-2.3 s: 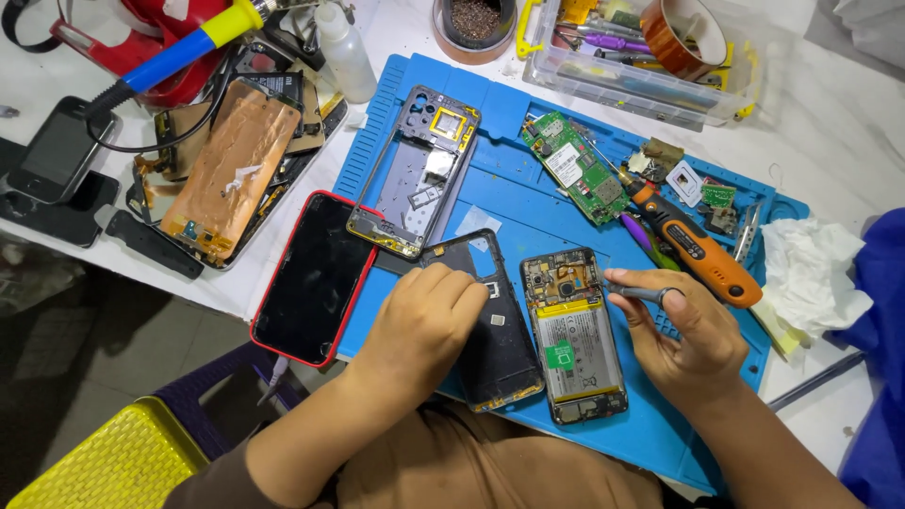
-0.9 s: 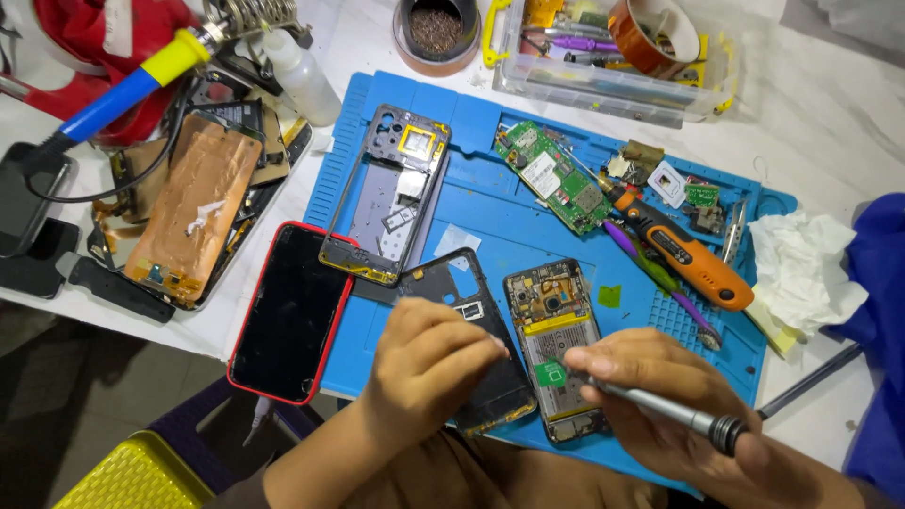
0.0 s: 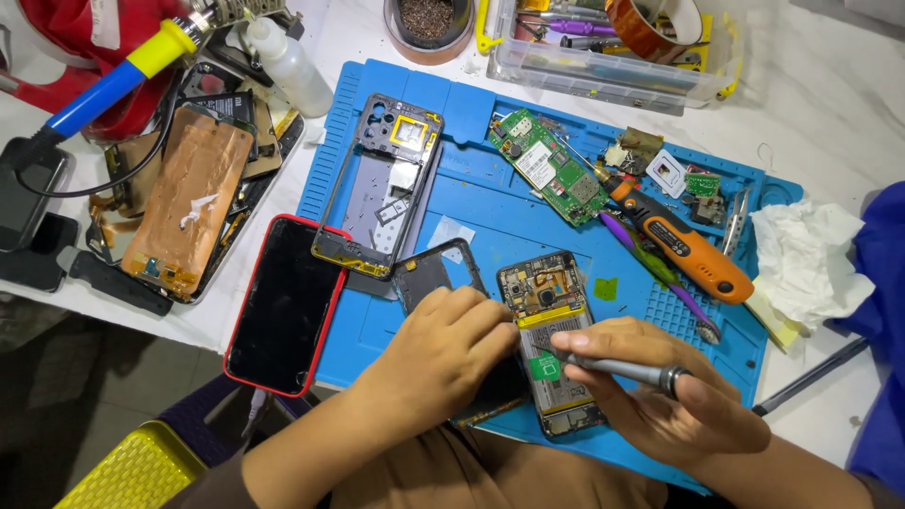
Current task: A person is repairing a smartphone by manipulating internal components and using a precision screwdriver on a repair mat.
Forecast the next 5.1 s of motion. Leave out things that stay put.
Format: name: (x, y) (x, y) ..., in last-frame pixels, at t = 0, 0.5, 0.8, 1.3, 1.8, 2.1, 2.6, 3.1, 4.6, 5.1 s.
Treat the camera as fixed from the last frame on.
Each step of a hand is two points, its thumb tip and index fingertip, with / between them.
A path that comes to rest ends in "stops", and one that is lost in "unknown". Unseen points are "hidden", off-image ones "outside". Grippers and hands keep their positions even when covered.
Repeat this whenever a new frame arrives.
gray precision screwdriver: (622, 369) (616, 389) (599, 386) (579, 366) (553, 303) (546, 300) (524, 307) (498, 304) (506, 317) (512, 324)
left hand: (502, 334)/(506, 339) (517, 342)/(512, 356) (513, 337)/(509, 352) (505, 327)/(518, 321) (471, 308)/(496, 302) (472, 307)/(493, 302) (475, 308)/(495, 304) (475, 315)/(485, 313) (453, 317)/(455, 337) (474, 329)/(465, 360)
right hand: (575, 372)/(664, 365) (569, 386)/(582, 364) (564, 380)/(661, 418) (554, 368)/(627, 394) (531, 316)/(577, 303) (525, 312)/(566, 297) (530, 317)/(538, 316) (482, 313)/(497, 296) (491, 323)/(514, 309) (495, 321)/(514, 318)

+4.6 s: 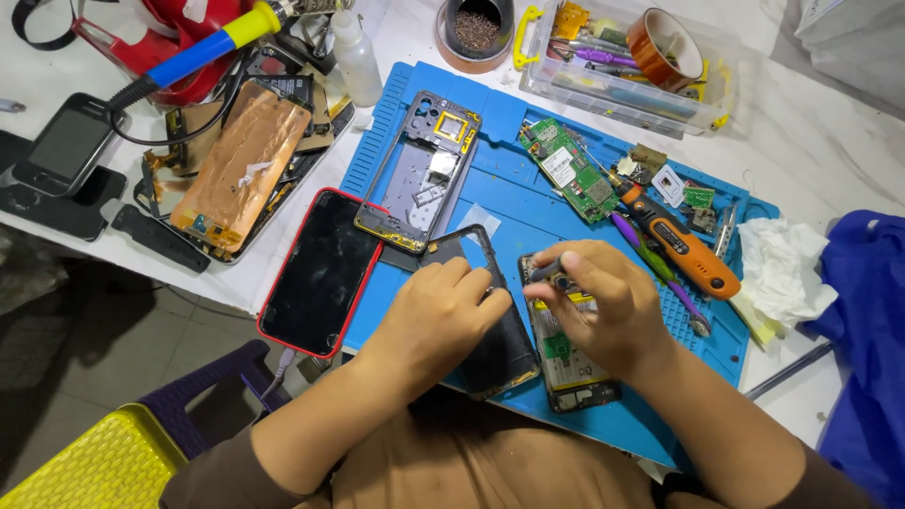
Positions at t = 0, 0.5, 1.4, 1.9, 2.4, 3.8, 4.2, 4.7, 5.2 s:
gray precision screwdriver: (546, 271) (545, 276) (562, 256) (602, 281) (636, 301) stops
blue phone back cover with black inside: (484, 314) (484, 314) (484, 314) (484, 314) (484, 314) (626, 290) (627, 287) (620, 287) (627, 292)
left hand: (485, 283)/(485, 301) (503, 296)/(491, 324) (497, 247)/(506, 261) (470, 251)/(482, 269) (466, 252)/(471, 268) (491, 325)/(515, 321) (486, 327)/(522, 318) (484, 327)/(527, 311) (498, 313)/(523, 276)
right hand: (525, 284)/(557, 261) (529, 282)/(557, 268) (555, 269)/(594, 238) (633, 290)/(625, 267) (543, 393)/(554, 330) (697, 318)/(613, 274) (696, 310)/(607, 279) (688, 300)/(603, 276) (691, 309)/(608, 280)

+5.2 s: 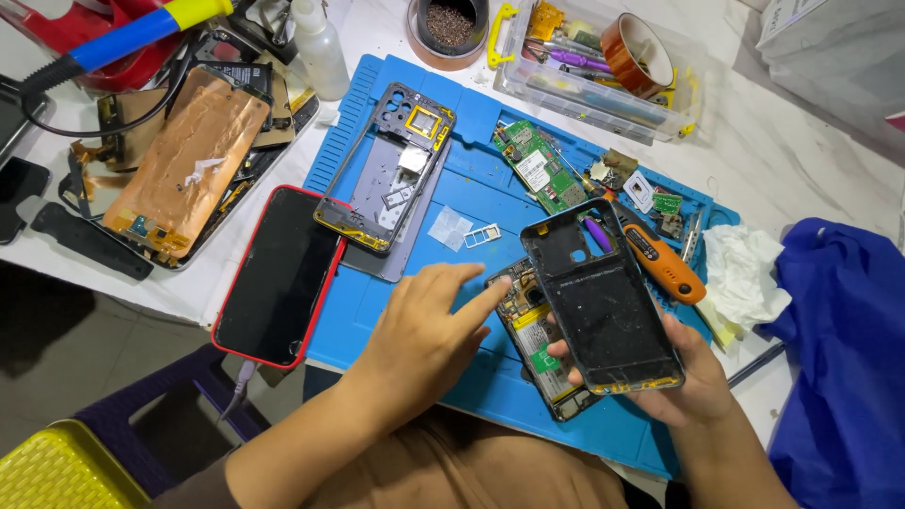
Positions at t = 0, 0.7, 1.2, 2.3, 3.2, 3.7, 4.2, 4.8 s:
opened smartphone body: (542, 339) (542, 353) (540, 353) (533, 350) (524, 357) (532, 351) stops
blue phone back cover with black inside: (601, 298) (598, 298) (603, 292) (601, 313) (537, 343) (529, 347) (529, 346) (532, 337)
left hand: (473, 322)/(500, 284) (486, 330)/(500, 295) (494, 364)/(528, 280) (490, 362)/(516, 245) (479, 359)/(506, 243) (474, 355)/(508, 243) (463, 332)/(510, 257) (474, 337)/(498, 282)
right hand: (668, 320)/(584, 289) (664, 302)/(572, 293) (671, 305)/(578, 288) (665, 344)/(597, 300) (544, 397)/(558, 348) (535, 403)/(545, 355) (528, 402)/(537, 354) (537, 399)/(553, 349)

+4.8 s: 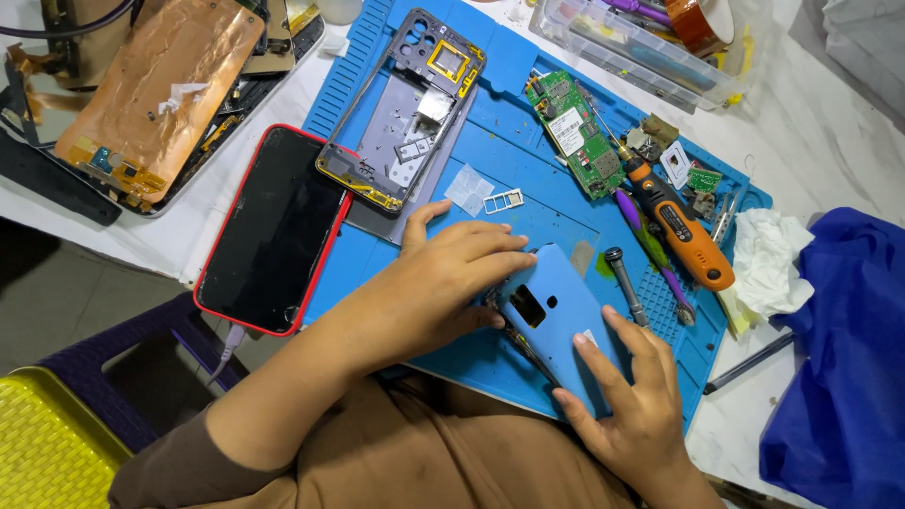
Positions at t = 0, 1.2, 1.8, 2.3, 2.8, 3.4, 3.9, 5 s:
opened smartphone body: (553, 336) (563, 336) (567, 332) (559, 332) (559, 330) (574, 332) (583, 330) (623, 385)
blue phone back cover with black inside: (564, 328) (579, 329) (569, 329) (561, 329) (561, 327) (576, 326) (584, 325) (624, 378)
left hand: (496, 321)/(530, 264) (468, 290)/(502, 312) (498, 290)/(507, 305) (496, 308)/(505, 301) (490, 294)/(503, 300) (544, 306)/(542, 310) (547, 295)/(541, 307) (578, 393)/(587, 370)
right hand: (556, 389)/(582, 340) (578, 382)/(597, 333) (550, 390)/(572, 339) (548, 387)/(568, 340) (551, 378)/(567, 341) (616, 391)/(603, 343) (621, 357)/(616, 325) (643, 373)/(634, 349)

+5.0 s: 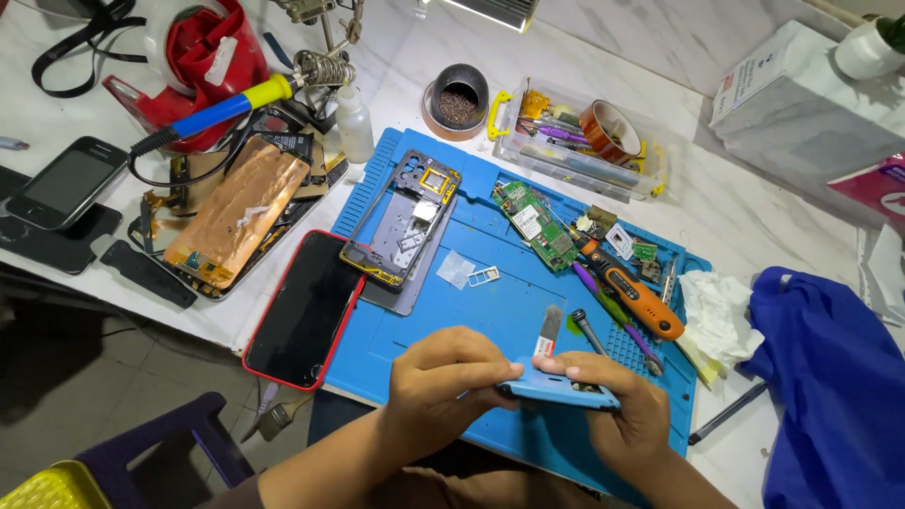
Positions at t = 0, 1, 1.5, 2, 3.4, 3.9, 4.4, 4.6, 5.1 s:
opened smartphone body: (559, 392) (549, 377) (533, 372) (496, 359) (516, 395) (584, 346) (586, 344) (584, 346) (581, 364)
blue phone back cover with black inside: (559, 386) (551, 372) (535, 366) (496, 356) (515, 395) (584, 346) (587, 344) (586, 346) (582, 364)
left hand: (521, 394)/(521, 371) (517, 385)/(509, 362) (522, 376)/(509, 368) (476, 371)/(467, 356) (496, 460)/(505, 451) (537, 362)/(550, 325) (454, 290)/(477, 293) (459, 297)/(484, 295) (465, 285)/(483, 283)
right hand: (581, 389)/(571, 370) (594, 385)/(599, 350) (563, 378)/(551, 359) (531, 372)/(534, 347) (531, 490)/(546, 435) (595, 355)/(593, 305) (600, 358)/(599, 304) (598, 357)/(596, 308) (599, 376)/(596, 324)

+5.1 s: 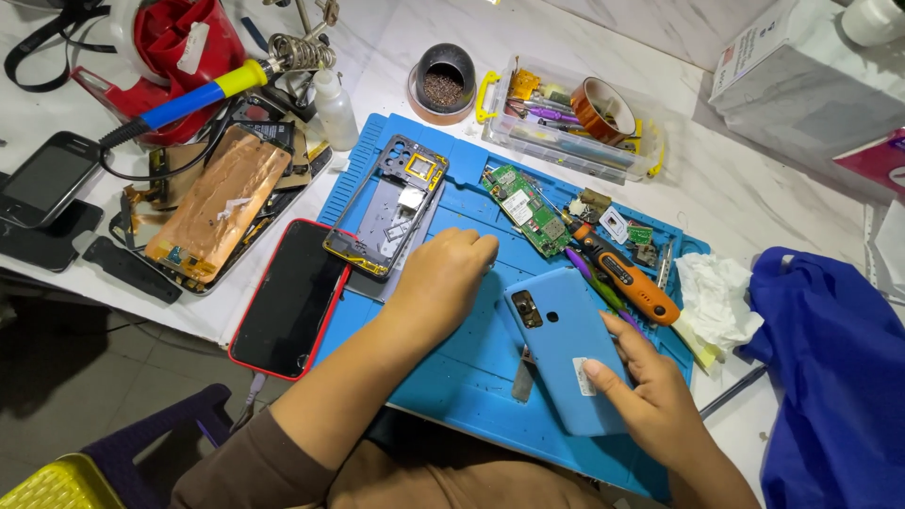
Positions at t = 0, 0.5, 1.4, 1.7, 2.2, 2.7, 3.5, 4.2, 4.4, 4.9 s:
opened smartphone body: (573, 352) (569, 346) (523, 366) stops
small SIM card tray: hidden (491, 251) (465, 262) (471, 266) (481, 276) (512, 298) (518, 308) (514, 319) (512, 310) (492, 323)
left hand: (453, 274)/(472, 272) (490, 256)/(499, 251) (443, 253)/(444, 246) (452, 258)/(454, 246) (467, 279)/(464, 267) (488, 323)/(488, 314) (502, 329)/(501, 322) (512, 334)/(513, 316) (507, 316)/(507, 316) (490, 321)/(491, 319)
right hand: (590, 364)/(587, 311) (588, 363)/(590, 309) (507, 281)/(488, 269) (487, 263)/(486, 269) (510, 268)/(507, 268) (539, 304)/(538, 294) (532, 309)/(538, 292) (523, 317)/(539, 297) (522, 321)/(538, 307) (503, 333)/(508, 324)

